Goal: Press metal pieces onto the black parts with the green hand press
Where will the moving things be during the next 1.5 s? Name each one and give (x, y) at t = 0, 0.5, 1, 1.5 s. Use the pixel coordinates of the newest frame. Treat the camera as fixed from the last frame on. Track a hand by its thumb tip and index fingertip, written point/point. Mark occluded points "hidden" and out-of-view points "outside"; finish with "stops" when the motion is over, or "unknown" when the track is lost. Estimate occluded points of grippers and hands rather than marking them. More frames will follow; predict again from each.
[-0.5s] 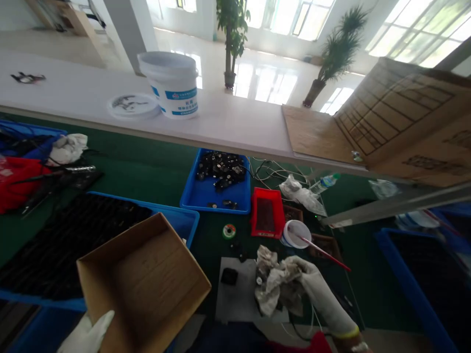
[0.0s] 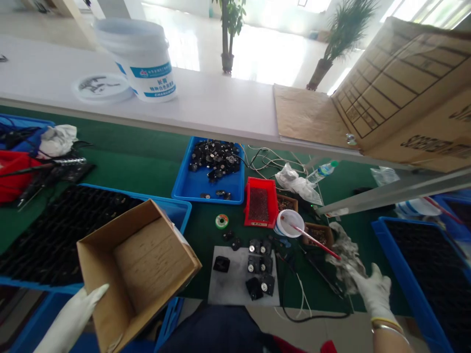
open cardboard box: (138, 270) (148, 261) stops
dirty grey rag: (346, 257) (335, 250) stops
left hand: (113, 286)/(105, 286) (114, 268)/(115, 269) (117, 267)/(117, 267) (115, 266)/(116, 265)
right hand: (354, 264)/(375, 267) (242, 265)/(235, 255) (221, 272)/(214, 270) (229, 233)/(225, 219)

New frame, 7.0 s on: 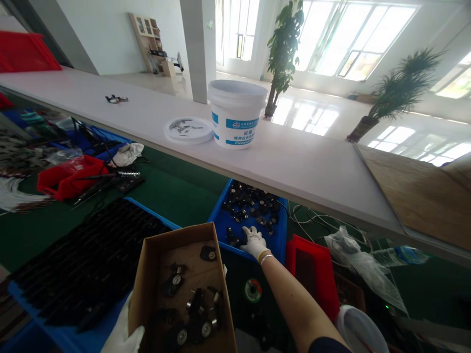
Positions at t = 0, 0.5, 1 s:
right hand: (240, 247)/(246, 228) (255, 225)/(258, 223) (177, 308)/(177, 289)

